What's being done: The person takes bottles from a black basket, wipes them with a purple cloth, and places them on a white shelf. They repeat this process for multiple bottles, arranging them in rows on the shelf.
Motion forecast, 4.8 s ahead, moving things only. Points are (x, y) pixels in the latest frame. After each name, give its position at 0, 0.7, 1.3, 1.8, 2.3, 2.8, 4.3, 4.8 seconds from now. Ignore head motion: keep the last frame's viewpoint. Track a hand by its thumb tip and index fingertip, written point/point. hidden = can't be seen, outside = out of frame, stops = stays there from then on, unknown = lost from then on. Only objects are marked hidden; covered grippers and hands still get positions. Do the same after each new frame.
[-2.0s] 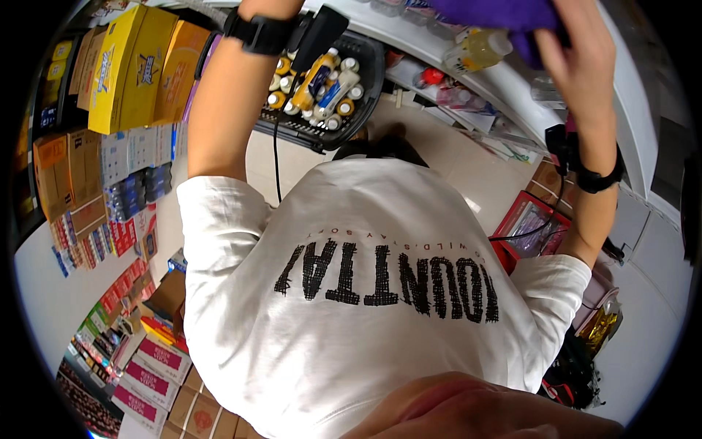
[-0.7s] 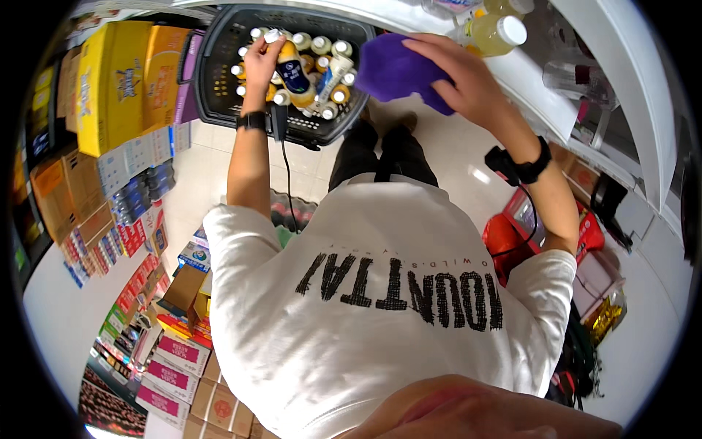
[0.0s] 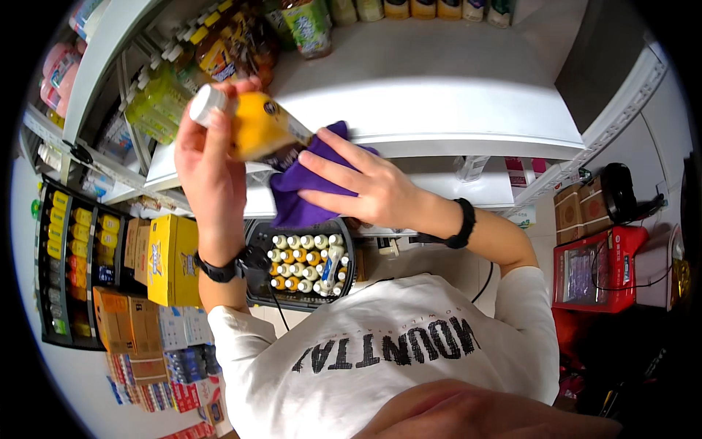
purple cloth: (313, 181) (491, 91) (488, 90) (489, 89) (484, 85) (344, 227) (373, 254) (346, 247)
orange bottle with dark label: (261, 127) (394, 16) outside outside outside stops
cream bottle with blue label: (330, 269) (330, 269) (330, 269) (330, 269) (330, 269) (330, 269) hidden (304, 273)
left hand: (213, 109)/(228, 83) outside outside outside outside (277, 194)/(271, 182) (346, 254)/(333, 246) (297, 266)/(286, 267)
right hand: (338, 197)/(315, 189) (519, 109)/(499, 81) (515, 106)/(498, 80) (513, 105)/(498, 81) (508, 107)/(491, 77) (361, 221)/(331, 222) (379, 251)/(357, 243) (362, 245)/(332, 243)

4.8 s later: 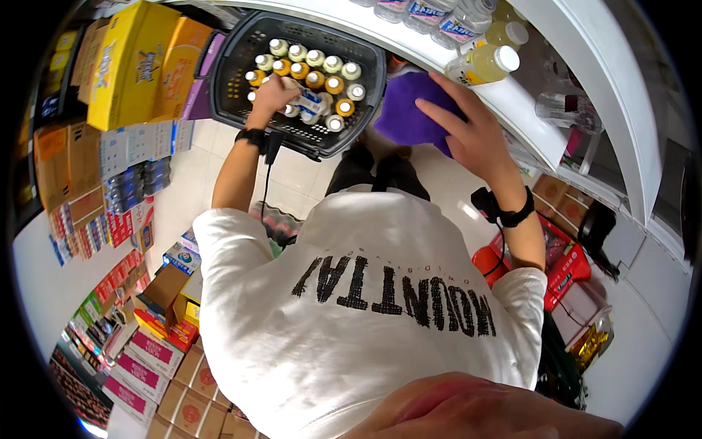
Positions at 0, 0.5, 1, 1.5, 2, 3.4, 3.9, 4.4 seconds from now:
purple cloth: (417, 112) (496, 52) (680, 196) (676, 165) (660, 133) stops
cream bottle with blue label: (307, 103) outside hidden hidden hidden hidden hidden hidden
left hand: (301, 90)/(283, 87) (325, 87)/(331, 9) unknown
right hand: (444, 125)/(417, 103) (449, 71)/(447, 33) (675, 173)/(678, 142) unknown

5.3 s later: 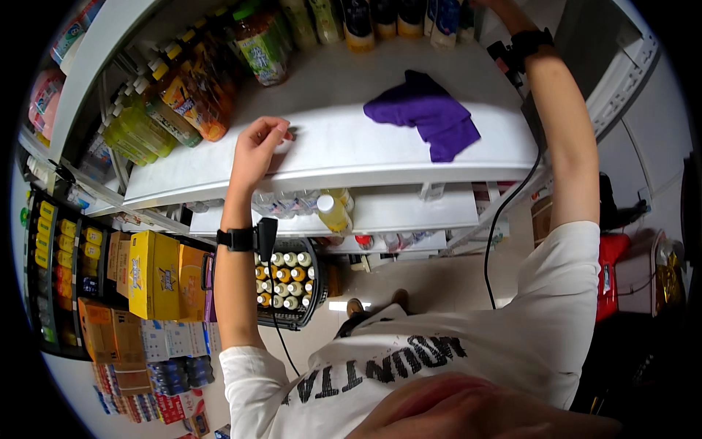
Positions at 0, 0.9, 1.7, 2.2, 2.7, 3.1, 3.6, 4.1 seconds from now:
purple cloth: (428, 113) (346, 224) (337, 282) (331, 282) (253, 266) (200, 263) (319, 210) (411, 148)
pale green bottle with white cap: hidden (289, 289) (289, 289) (290, 288) (212, 273) (167, 260) (276, 168) (333, 89)
left hand: (282, 127)/(287, 126) (244, 192)/(255, 190) (304, 288)/(303, 283) (302, 297)/(300, 288) (217, 252)/(212, 246) (198, 237)/(190, 225) (264, 116)/(256, 120) (297, 1)/(288, 10)
right hand: outside (398, 225)/(357, 207) (368, 290)/(347, 273) (362, 289)/(341, 273) (284, 265)/(261, 248) (225, 288)/(194, 252) (324, 219)/(304, 213) (427, 164)/(414, 141)

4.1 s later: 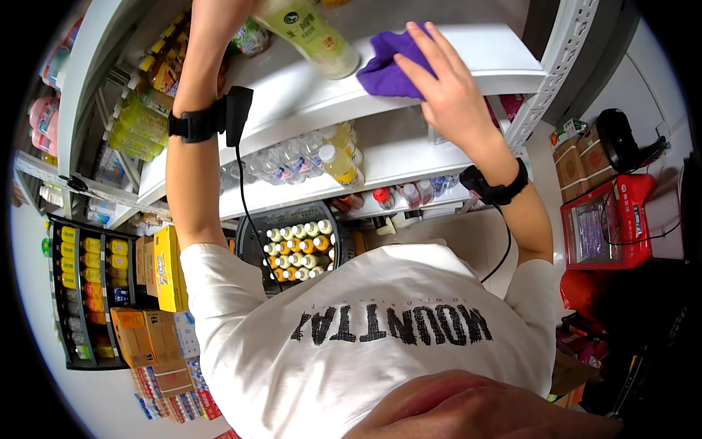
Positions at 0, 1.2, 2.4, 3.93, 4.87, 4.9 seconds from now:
purple cloth: (395, 66) (403, 70) (282, 232) (299, 237) (265, 117) (278, 111)
pale green bottle with white cap: (309, 35) (265, 5) hidden hidden outside outside
pale green bottle with white cap: (286, 268) (286, 268) (286, 268) (268, 247) (177, 92) (186, 86)
left hand: outside outside (261, 223)/(259, 221) (260, 248)/(255, 242) (141, 52)/(146, 48) (150, 41)/(154, 36)
right hand: (419, 84)/(398, 62) (434, 93)/(414, 61) (306, 218)/(271, 224) (328, 228)/(291, 226) (297, 134)/(267, 129) (309, 125)/(281, 118)

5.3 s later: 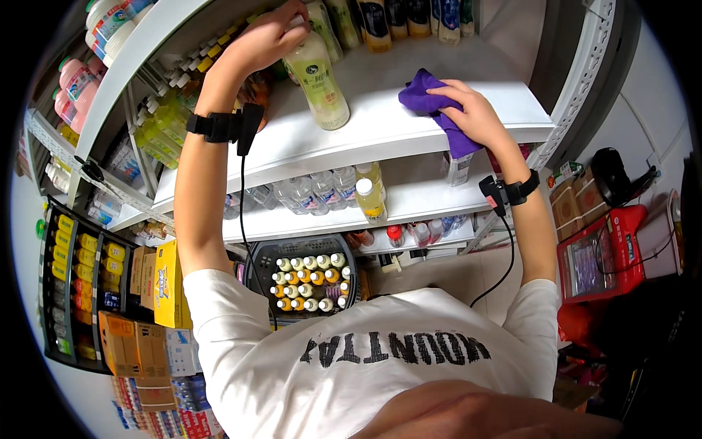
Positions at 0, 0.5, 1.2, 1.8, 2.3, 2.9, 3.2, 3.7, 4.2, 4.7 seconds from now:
purple cloth: (437, 108) (433, 109) (429, 110) (429, 110) (334, 196) (355, 265) (380, 269) (382, 278) (342, 261) (254, 212)
pale green bottle with white cap: (316, 77) (331, 69) (341, 33) (348, 36) stops
orange bottle with dark label: (304, 277) (304, 277) (304, 277) (304, 277) (304, 277) (307, 279) (308, 280) (309, 282) (274, 270) (217, 190)
left hand: (298, 28)/(300, 19) (321, 45)/(312, 9) (324, 11)/outside (331, 6)/outside (277, 161)/(268, 147) (302, 272)/(303, 269) (313, 279)/(310, 274) (314, 280)/(311, 277) (266, 266)/(260, 262) (232, 171)/(223, 168)
right hand: (445, 110)/(430, 92) (444, 115)/(430, 98) (438, 117)/(428, 100) (439, 115)/(430, 95) (358, 188)/(330, 180) (369, 266)/(346, 257) (390, 271)/(370, 260) (390, 280)/(372, 269) (362, 263)/(338, 253) (273, 238)/(244, 232)

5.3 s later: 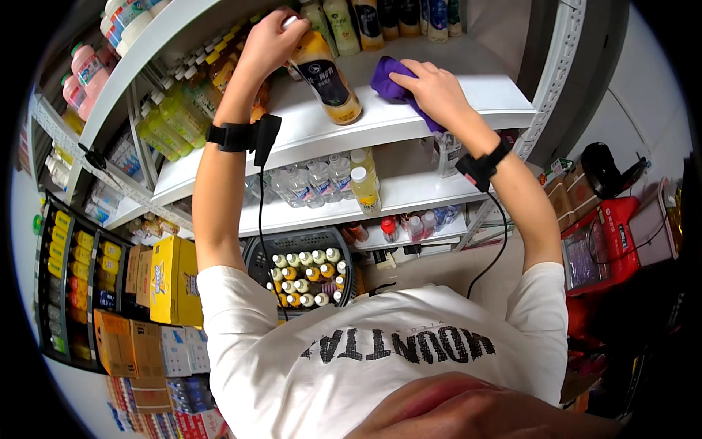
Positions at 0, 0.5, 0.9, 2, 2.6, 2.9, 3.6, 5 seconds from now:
purple cloth: (399, 86) (422, 93) (422, 93) (422, 93) (422, 93) (422, 93) (390, 122) (372, 269)
orange bottle with dark label: (326, 77) (332, 75) (330, 79) (394, 32) (394, 30) (393, 26) hidden hidden
left hand: (303, 21)/(297, 22) (317, 30)/(310, 30) (307, 113)/(295, 105) (313, 123)/(299, 117) (311, 124)/(299, 118) (311, 123)/(300, 117) (294, 121)/(287, 112) (314, 302)/(313, 301)
right hand: (410, 89)/(393, 76) (349, 35)/(347, 8) (328, 66)/(317, 34) (396, 8)/outside (395, 7)/outside (399, 14)/outside (401, 112)/(385, 100) (390, 267)/(375, 256)

